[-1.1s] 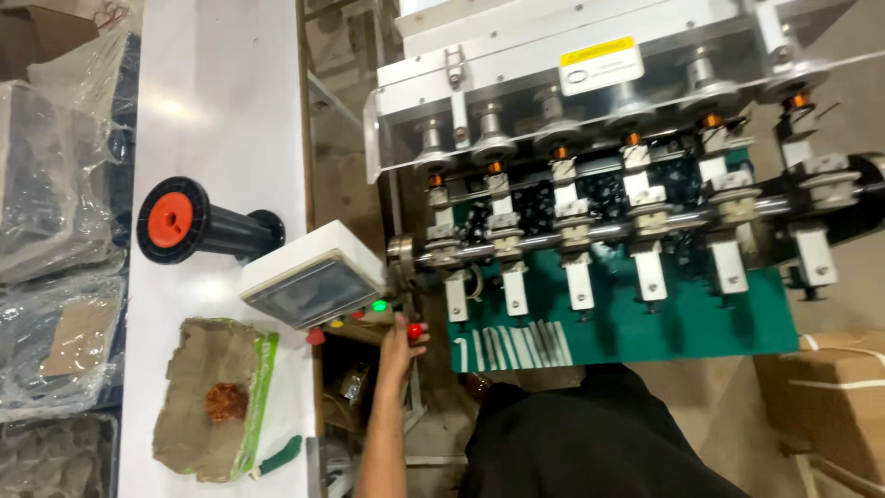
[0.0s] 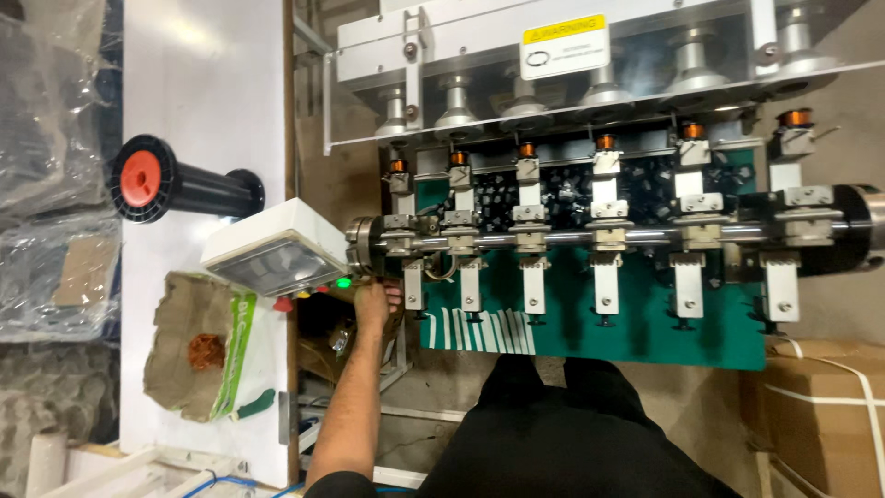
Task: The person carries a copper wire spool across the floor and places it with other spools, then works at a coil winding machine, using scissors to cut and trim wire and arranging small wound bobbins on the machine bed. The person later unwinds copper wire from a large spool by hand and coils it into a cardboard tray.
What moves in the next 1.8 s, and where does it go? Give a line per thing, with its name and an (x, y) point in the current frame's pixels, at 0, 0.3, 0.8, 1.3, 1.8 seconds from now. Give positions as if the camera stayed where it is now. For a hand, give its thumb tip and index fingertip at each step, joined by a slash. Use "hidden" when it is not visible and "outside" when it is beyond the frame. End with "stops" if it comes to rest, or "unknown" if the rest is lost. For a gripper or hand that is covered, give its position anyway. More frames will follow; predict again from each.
left hand: (376, 268)/(399, 278) (376, 264)/(398, 278) (329, 277)/(361, 251) (330, 274)/(363, 272) (494, 401)/(513, 414)

